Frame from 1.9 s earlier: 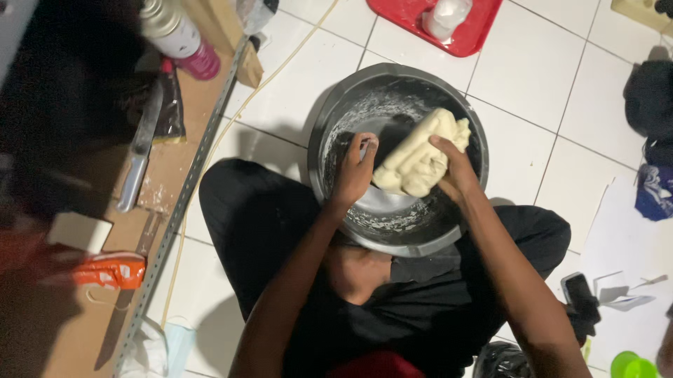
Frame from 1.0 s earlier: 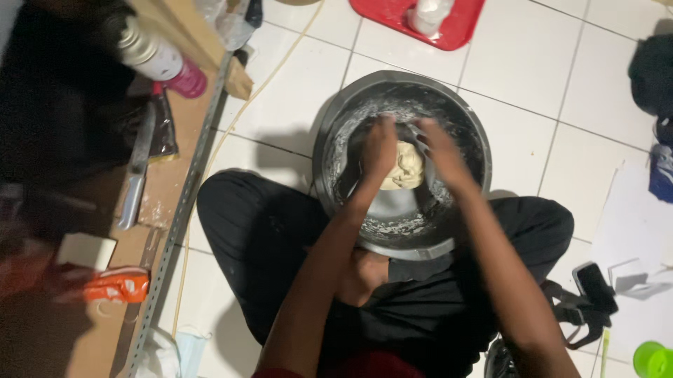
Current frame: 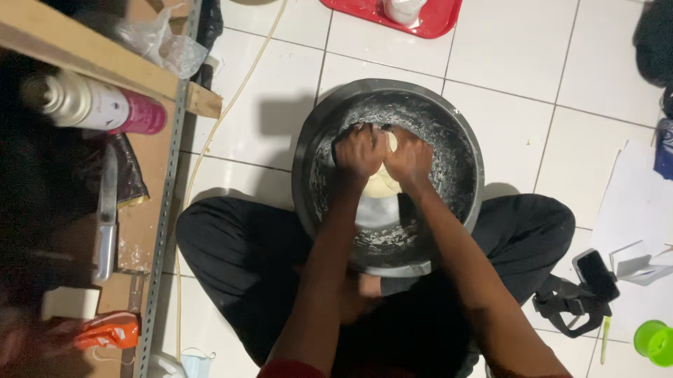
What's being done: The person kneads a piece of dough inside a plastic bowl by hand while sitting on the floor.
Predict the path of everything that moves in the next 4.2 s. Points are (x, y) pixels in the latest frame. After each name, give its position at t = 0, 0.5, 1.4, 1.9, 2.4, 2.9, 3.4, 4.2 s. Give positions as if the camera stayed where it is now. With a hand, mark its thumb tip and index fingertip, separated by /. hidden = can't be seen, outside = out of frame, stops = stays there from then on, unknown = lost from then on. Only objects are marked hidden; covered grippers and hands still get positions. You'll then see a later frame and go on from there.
pale dough lump: (383, 171) (382, 157) (382, 147) (383, 155) (375, 174) (373, 185) (375, 195) (377, 183)
left hand: (378, 129)/(371, 136) (370, 110)/(370, 118) (369, 103)/(369, 112) (372, 111)/(370, 112) (369, 137)/(359, 118) (369, 186)/(362, 155) (379, 154)/(369, 155) (375, 140)/(371, 155)
right hand: (384, 134)/(391, 135) (388, 119)/(391, 124) (392, 103)/(395, 121) (389, 114)/(392, 122) (371, 144)/(381, 140) (372, 197)/(374, 159) (377, 162)/(382, 162) (381, 145)/(387, 165)

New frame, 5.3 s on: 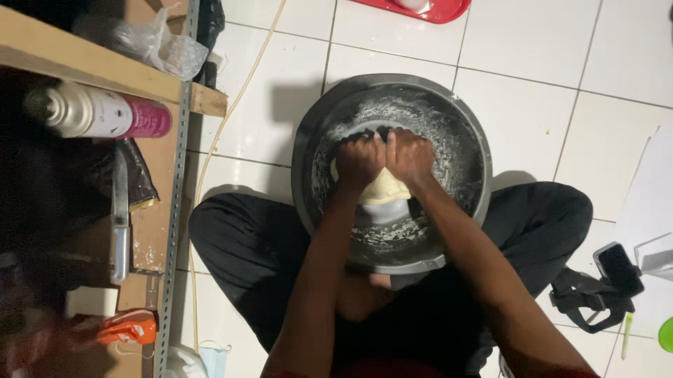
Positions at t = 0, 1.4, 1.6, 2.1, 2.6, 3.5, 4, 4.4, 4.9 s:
pale dough lump: (384, 180) (384, 214) (381, 209) (386, 199) (383, 181) (383, 169) (379, 216) (386, 227) (383, 221)
large dark gray plastic bowl: (391, 173) (391, 173) (391, 173) (391, 165) (390, 146) (388, 124) (387, 173) stops
left hand: (379, 136)/(376, 151) (396, 252)/(381, 229) (401, 236)/(379, 227) (385, 221)/(382, 187) (386, 197)/(380, 159) (384, 170)/(381, 139) (382, 202)/(381, 186) (388, 241)/(378, 212) (390, 229)/(383, 194)
right hand: (386, 135)/(391, 143) (403, 240)/(409, 231) (386, 242)/(397, 219) (385, 217)/(385, 184) (384, 197)/(383, 161) (382, 168)/(389, 137) (384, 194)/(386, 184) (371, 211)/(392, 218) (384, 209)/(383, 200)

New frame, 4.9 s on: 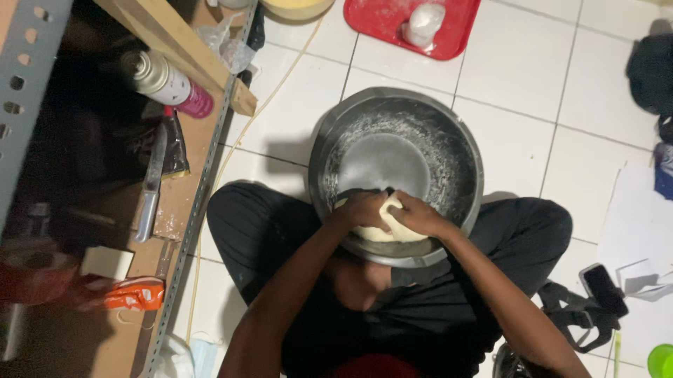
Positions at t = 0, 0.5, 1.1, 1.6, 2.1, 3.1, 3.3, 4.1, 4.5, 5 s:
pale dough lump: (386, 223) (381, 216) (385, 219) (391, 214) (390, 209) (390, 214) (390, 215) (389, 213) (370, 215) (395, 211)
left hand: (392, 231)/(386, 202) (372, 243)/(377, 182) (387, 244)/(385, 208) (392, 233)/(389, 199) (394, 233)/(387, 194) (389, 231)/(385, 201) (388, 231)/(385, 202) (388, 226)/(385, 200) (352, 190)/(347, 196) (352, 192)/(348, 199)
right hand: (389, 208)/(387, 202) (376, 246)/(381, 189) (394, 220)/(384, 195) (430, 16)/(438, 18) (420, 36)/(432, 25) (380, 153)/(381, 149) (397, 146)/(396, 145) (398, 165)/(403, 163) (368, 204)/(364, 203) (352, 228)/(348, 205)

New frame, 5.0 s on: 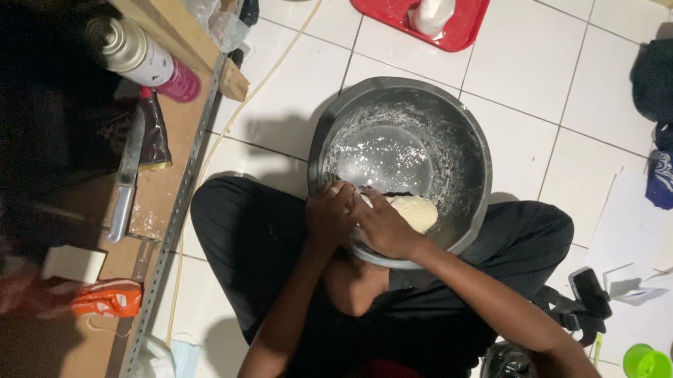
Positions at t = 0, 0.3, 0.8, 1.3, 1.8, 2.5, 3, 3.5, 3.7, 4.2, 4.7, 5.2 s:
pale dough lump: (400, 213) (383, 214) (383, 215) (385, 216) (394, 219) (392, 152) (396, 143) (391, 166) (392, 180) (387, 156) (391, 155) (390, 201)
left hand: (356, 190)/(351, 198) (358, 191)/(354, 197) (361, 192)/(356, 197) (361, 196)/(354, 197) (377, 237)/(380, 202) (394, 187)/(393, 129) (407, 145)/(387, 115) (394, 197)/(389, 142) (391, 233)/(395, 178) (396, 179)/(390, 135) (390, 186)/(396, 121) (380, 278)/(396, 228)
right hand: (352, 227)/(349, 202) (404, 207)/(412, 188) (402, 208)/(404, 189) (402, 242)/(408, 193) (399, 232)/(397, 207) (397, 160)/(400, 130) (396, 118)/(411, 127) (399, 166)/(398, 138) (398, 211)/(397, 177) (394, 161)/(396, 137) (388, 147)/(396, 119) (410, 242)/(407, 218)

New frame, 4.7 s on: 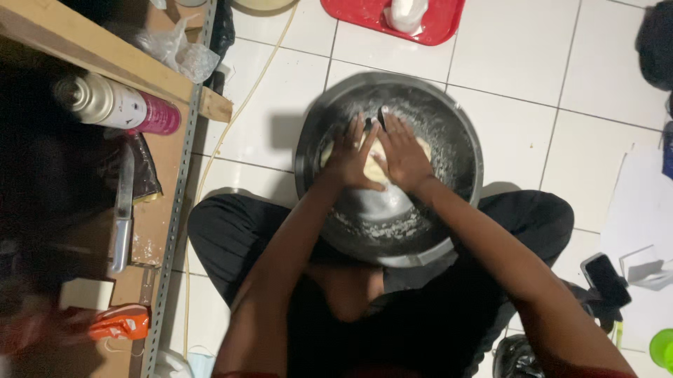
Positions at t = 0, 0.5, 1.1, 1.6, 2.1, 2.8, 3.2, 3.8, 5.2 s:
pale dough lump: (375, 160) (377, 207) (376, 196) (375, 195) (380, 226) (375, 211) (370, 181) (370, 151) (377, 157)
left hand: (380, 190)/(377, 126) (375, 284)/(390, 231) (384, 225)/(373, 164) (379, 201)/(371, 163) (380, 243)/(371, 218) (363, 216)/(366, 181) (377, 185)/(365, 166) (381, 167)/(377, 124) (361, 123)/(369, 121)
right hand: (370, 153)/(375, 124) (396, 248)/(393, 224) (371, 196)/(375, 164) (368, 166)/(384, 177) (376, 211)/(386, 213) (374, 213)/(381, 188) (381, 211)/(377, 162) (377, 150)/(380, 129) (392, 112)/(385, 125)

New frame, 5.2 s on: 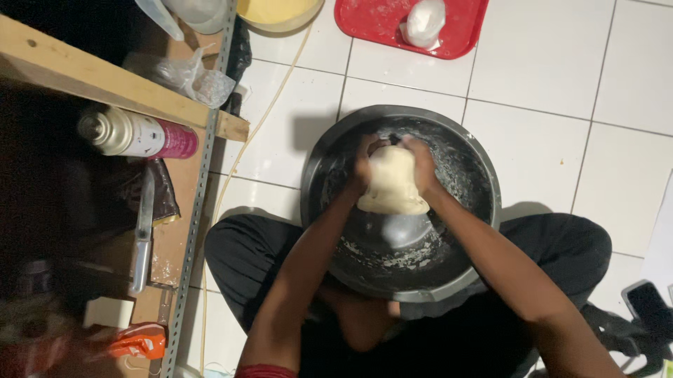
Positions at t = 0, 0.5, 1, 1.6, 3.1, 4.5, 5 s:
pale dough lump: (392, 181) (391, 183) (391, 185) (383, 174) (396, 189) (402, 190) (409, 207)
left hand: (376, 144)/(384, 142) (381, 139)/(396, 125) (386, 141)/(393, 142) (370, 153)/(346, 148) (388, 153)/(385, 154) (384, 157)/(379, 153) (401, 178)/(390, 168)
right hand: (407, 136)/(401, 148) (417, 135)/(402, 140) (401, 135)/(400, 150) (362, 201)/(393, 151) (383, 181)/(386, 160) (386, 154)/(393, 161) (429, 202)/(427, 183)

